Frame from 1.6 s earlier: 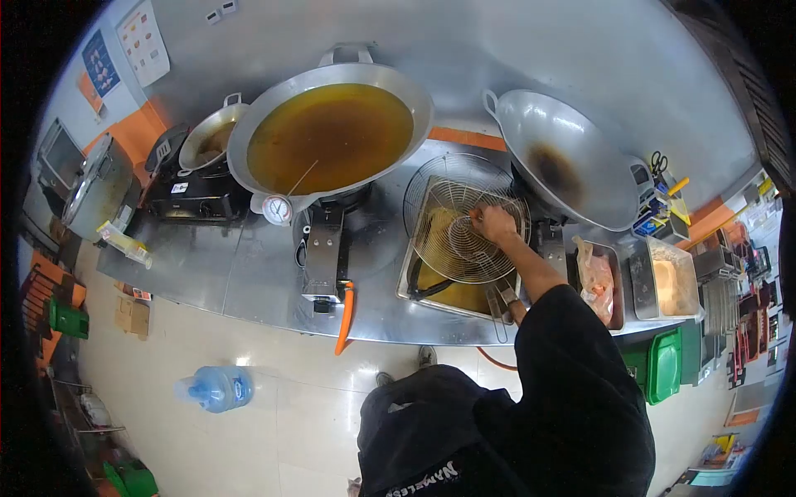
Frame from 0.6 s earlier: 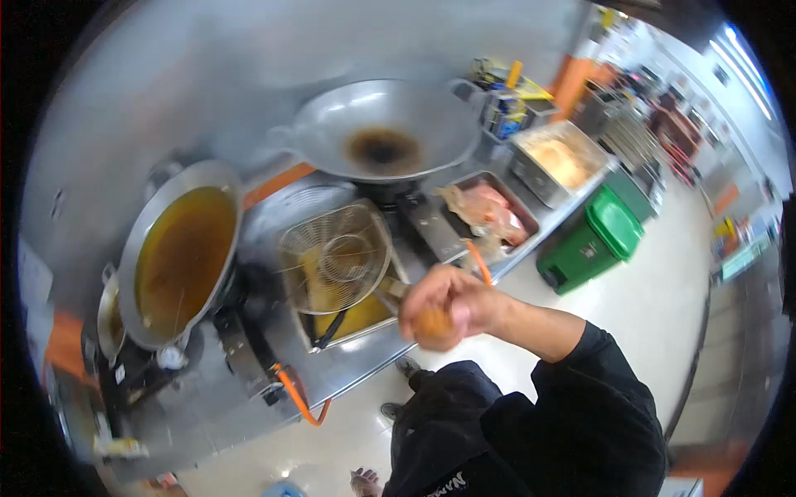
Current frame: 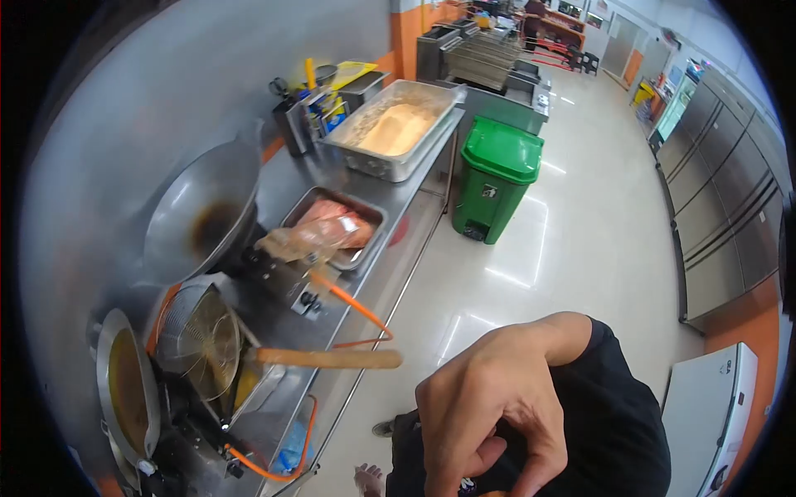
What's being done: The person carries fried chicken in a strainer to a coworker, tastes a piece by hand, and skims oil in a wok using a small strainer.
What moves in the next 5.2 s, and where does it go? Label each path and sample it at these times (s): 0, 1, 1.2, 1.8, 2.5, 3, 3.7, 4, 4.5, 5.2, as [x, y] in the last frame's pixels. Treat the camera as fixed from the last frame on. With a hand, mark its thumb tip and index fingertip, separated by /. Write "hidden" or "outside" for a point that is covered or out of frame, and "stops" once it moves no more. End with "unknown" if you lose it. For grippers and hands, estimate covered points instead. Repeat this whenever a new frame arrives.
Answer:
piece of fried chicken: [493, 493] hidden hidden hidden hidden hidden [521, 35] [517, 40] [505, 58] [438, 65]
left hand: [356, 464]/[366, 460] [418, 333]/[428, 337] [411, 317]/[422, 320] [472, 303]/[478, 306] [442, 254]/[447, 260] [433, 227]/[435, 235] [435, 228]/[436, 234] [434, 233]/[434, 239] [440, 263]/[446, 264] [401, 241]/[393, 232]
right hand: [527, 496]/outside [597, 80]/[579, 84] [566, 65]/[552, 64] [515, 29]/[507, 23] [521, 28]/[507, 27] [544, 28]/[535, 23] [528, 38]/[514, 34] [525, 42]/[511, 40] [507, 58]/[498, 57] [441, 64]/[433, 67]

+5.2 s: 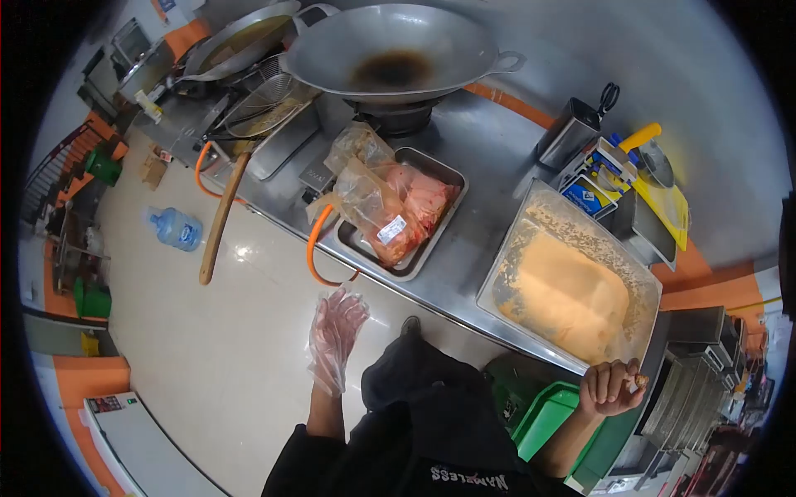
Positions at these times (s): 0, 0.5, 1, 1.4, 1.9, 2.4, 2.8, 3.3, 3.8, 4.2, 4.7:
piece of fried chicken: [638, 381] [620, 387] [617, 365] [618, 375] [622, 355] [622, 383] [627, 393] [588, 480] [538, 460] hidden hidden
left hand: [320, 300]/[346, 292] [350, 249]/[393, 244] [320, 247]/[356, 237] [327, 238]/[363, 229] [382, 251]/[420, 247] [404, 265]/[440, 260] [405, 269]/[442, 265] [399, 266]/[436, 262] [376, 256]/[414, 250] [360, 252]/[397, 245] [370, 250]/[406, 243]
right hand: [641, 388]/[633, 372] [622, 399]/[614, 373] [619, 377]/[610, 352] [621, 382]/[614, 363] [628, 369]/[612, 349] [628, 395]/[614, 369] [632, 408]/[617, 379] [595, 490]/[583, 455] [553, 479]/[518, 433] [568, 488]/[534, 461] outside

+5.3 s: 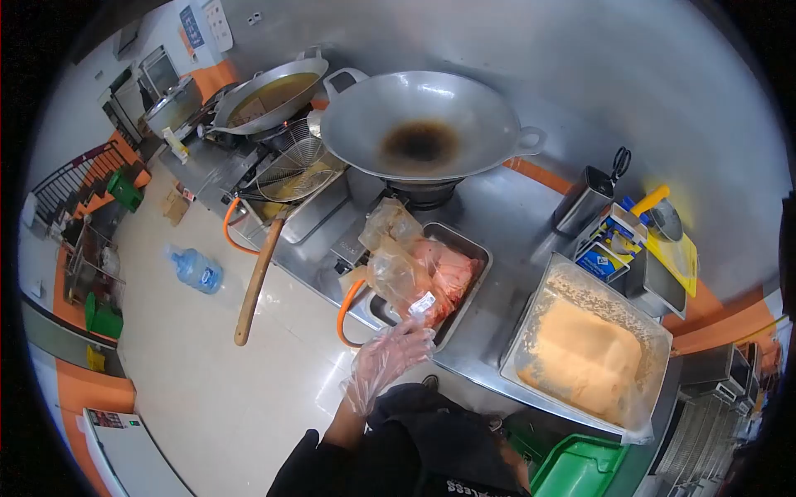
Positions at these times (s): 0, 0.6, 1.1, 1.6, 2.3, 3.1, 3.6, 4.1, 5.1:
small fine-mesh metal strainer: hidden [310, 182] [310, 182] [310, 182] [286, 183] [268, 196] [253, 201] [285, 144] [294, 170]
left hand: [384, 331]/[419, 323] [338, 396]/[366, 380] [200, 426]/[213, 410] [156, 345]/[169, 334] [161, 242]/[175, 240] [175, 224]/[188, 226] [176, 226]/[189, 228] [171, 228]/[185, 228] [165, 222]/[177, 221]
right hand: [487, 452]/[484, 447] [465, 453]/[464, 450] [346, 410]/[343, 414] [191, 293]/[201, 275] [240, 208]/[252, 208] [220, 229]/[225, 241] [210, 211]/[211, 223] [229, 195]/[234, 194] [243, 227]/[251, 207]

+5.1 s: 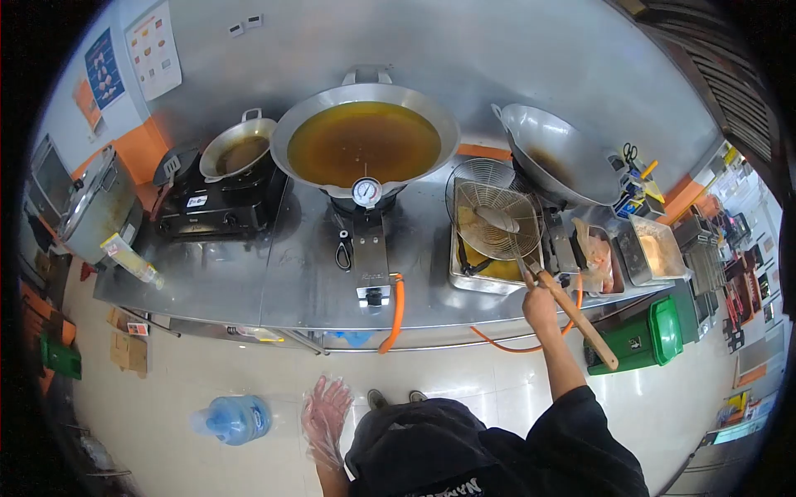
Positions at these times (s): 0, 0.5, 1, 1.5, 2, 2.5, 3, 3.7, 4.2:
small fine-mesh metal strainer: [496, 220] [515, 189] [425, 98] [402, 116] [395, 138] [365, 161] [331, 166] [372, 176] [408, 144]
left hand: [306, 396]/[323, 378] [275, 392]/[294, 376] [259, 386]/[274, 371] [264, 356]/[279, 346] [255, 345]/[270, 335] [248, 347]/[263, 335] [244, 343]/[258, 329] [245, 326]/[262, 315] [249, 324]/[266, 314]
right hand: [533, 295]/[529, 271] [541, 268]/[544, 261] [491, 118]/[489, 113] [463, 116]/[458, 111] [451, 151]/[450, 147] [422, 163]/[425, 164] [400, 162]/[401, 166] [458, 161]/[458, 170] [482, 161]/[485, 172]

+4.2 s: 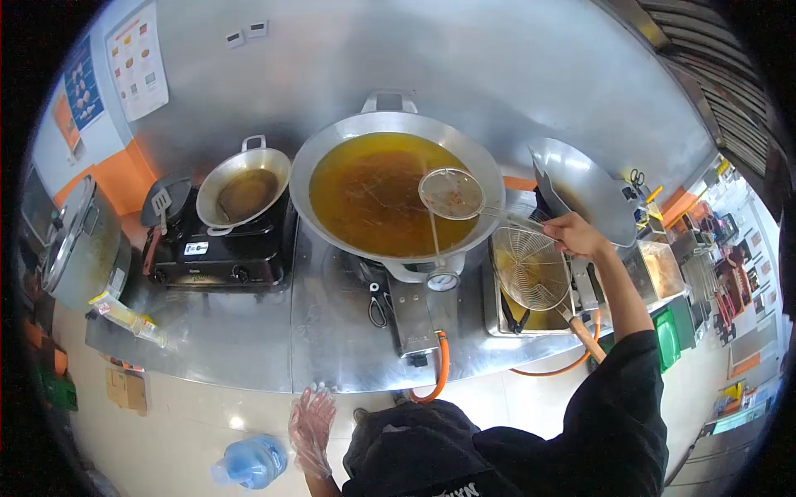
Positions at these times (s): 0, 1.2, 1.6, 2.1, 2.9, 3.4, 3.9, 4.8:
small fine-mesh metal strainer: [451, 194] [560, 211] [457, 143] [442, 200] [353, 215] [384, 224] [448, 208] [540, 256]
left hand: [293, 406]/[308, 390] [285, 401]/[300, 386] [283, 420]/[295, 403] [291, 424]/[302, 406] [281, 429]/[292, 411] [284, 414]/[298, 397] [291, 399]/[306, 383] [295, 384]/[313, 370]
right hand: [547, 230]/[547, 241] [583, 308]/[582, 298] [528, 179]/[522, 169] [517, 228]/[511, 221] [442, 234]/[438, 241] [495, 238]/[491, 246] [546, 232]/[539, 237] [571, 334]/[569, 317]

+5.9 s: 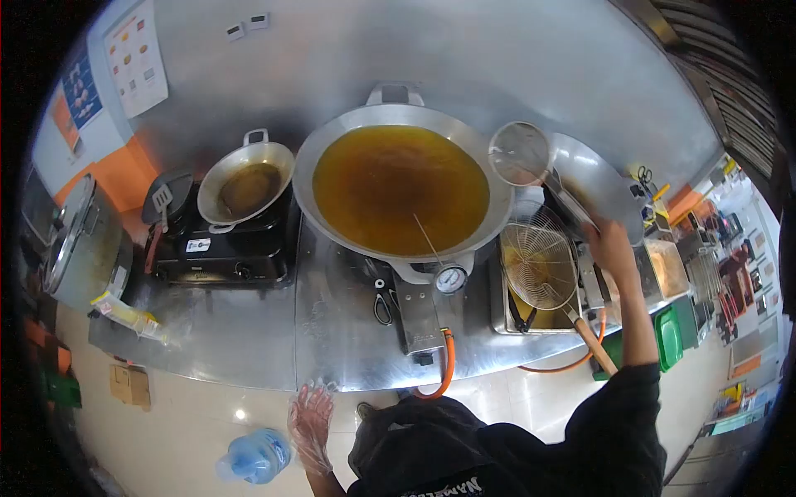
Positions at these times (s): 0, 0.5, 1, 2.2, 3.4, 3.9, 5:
small fine-mesh metal strainer: [521, 154] [432, 152] [375, 163] [357, 207] [543, 259] [549, 252] [444, 232]
left hand: [291, 403]/[305, 386] [280, 433]/[290, 414] [285, 448]/[294, 430] [277, 443]/[287, 422] [310, 383]/[331, 372] [311, 382]/[332, 371] [275, 417]/[287, 401]
right hand: [586, 227]/[589, 224] [489, 178]/[492, 174] [456, 165]/[453, 163] [469, 212]/[470, 215] [580, 333]/[580, 317] [583, 330]/[581, 320] [511, 183]/[532, 179]

